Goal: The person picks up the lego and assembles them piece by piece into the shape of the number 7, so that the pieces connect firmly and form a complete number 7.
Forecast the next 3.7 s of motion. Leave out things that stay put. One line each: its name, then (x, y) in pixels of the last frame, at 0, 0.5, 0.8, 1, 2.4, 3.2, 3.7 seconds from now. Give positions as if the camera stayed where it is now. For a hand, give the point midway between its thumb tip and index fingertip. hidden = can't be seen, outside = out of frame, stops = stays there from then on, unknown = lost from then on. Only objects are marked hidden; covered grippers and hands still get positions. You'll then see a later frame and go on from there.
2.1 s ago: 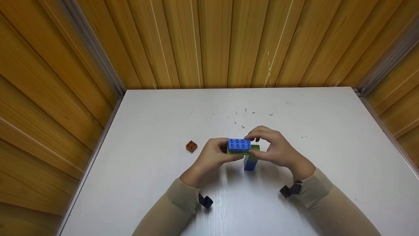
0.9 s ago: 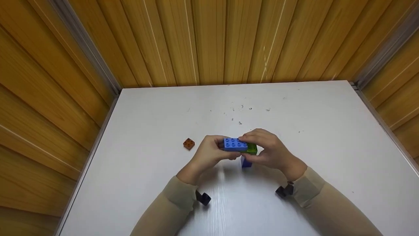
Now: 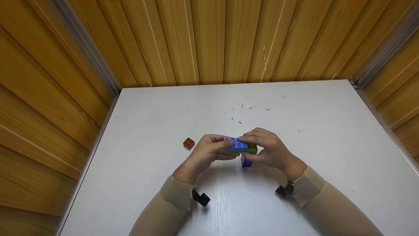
lego structure with lime green plate on a green and blue column: (247, 154) (247, 154) (248, 154) (248, 154) (243, 158) (233, 163) (234, 162)
light blue 2x4 lego brick: (236, 144) (235, 145) (235, 145) (236, 145) (228, 147) (217, 154) (218, 154)
left hand: (239, 144) (239, 145) (238, 145) (238, 145) (233, 153) (222, 160) (222, 159)
right hand: (244, 148) (244, 149) (244, 148) (245, 148) (245, 135) (204, 131) (194, 142)

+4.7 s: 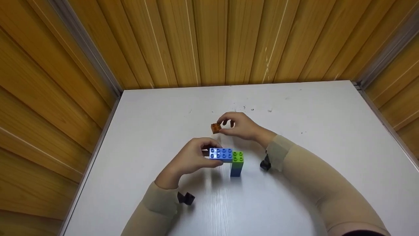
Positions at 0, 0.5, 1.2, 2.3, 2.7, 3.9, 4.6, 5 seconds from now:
lego structure with lime green plate on a green and blue column: (236, 164) (235, 161) (234, 155) (234, 154) (234, 154) (235, 156) (236, 154) (239, 151)
light blue 2x4 lego brick: (221, 154) (219, 151) (219, 145) (219, 144) (219, 144) (220, 145) (222, 144) (224, 140)
brown 2x2 lego brick: (215, 128) (231, 124) (244, 133) (236, 143) (236, 143) (237, 144) (238, 144) (241, 139)
left hand: (227, 159) (225, 155) (224, 149) (223, 149) (222, 149) (225, 149) (225, 148) (221, 145)
right hand: (222, 130) (237, 126) (251, 137) (243, 146) (241, 147) (238, 148) (246, 148) (248, 144)

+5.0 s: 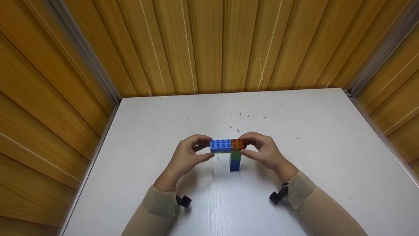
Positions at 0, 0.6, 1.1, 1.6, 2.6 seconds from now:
lego structure with lime green plate on a green and blue column: (235, 155) (237, 142) (237, 135) stops
light blue 2x4 lego brick: (221, 145) (223, 132) (224, 124) (226, 122) (227, 125)
brown 2x2 lego brick: (237, 144) (238, 130) (238, 123) (238, 122) (239, 125)
left hand: (217, 150) (219, 137) (220, 130) (222, 128) (223, 132)
right hand: (244, 149) (245, 135) stops

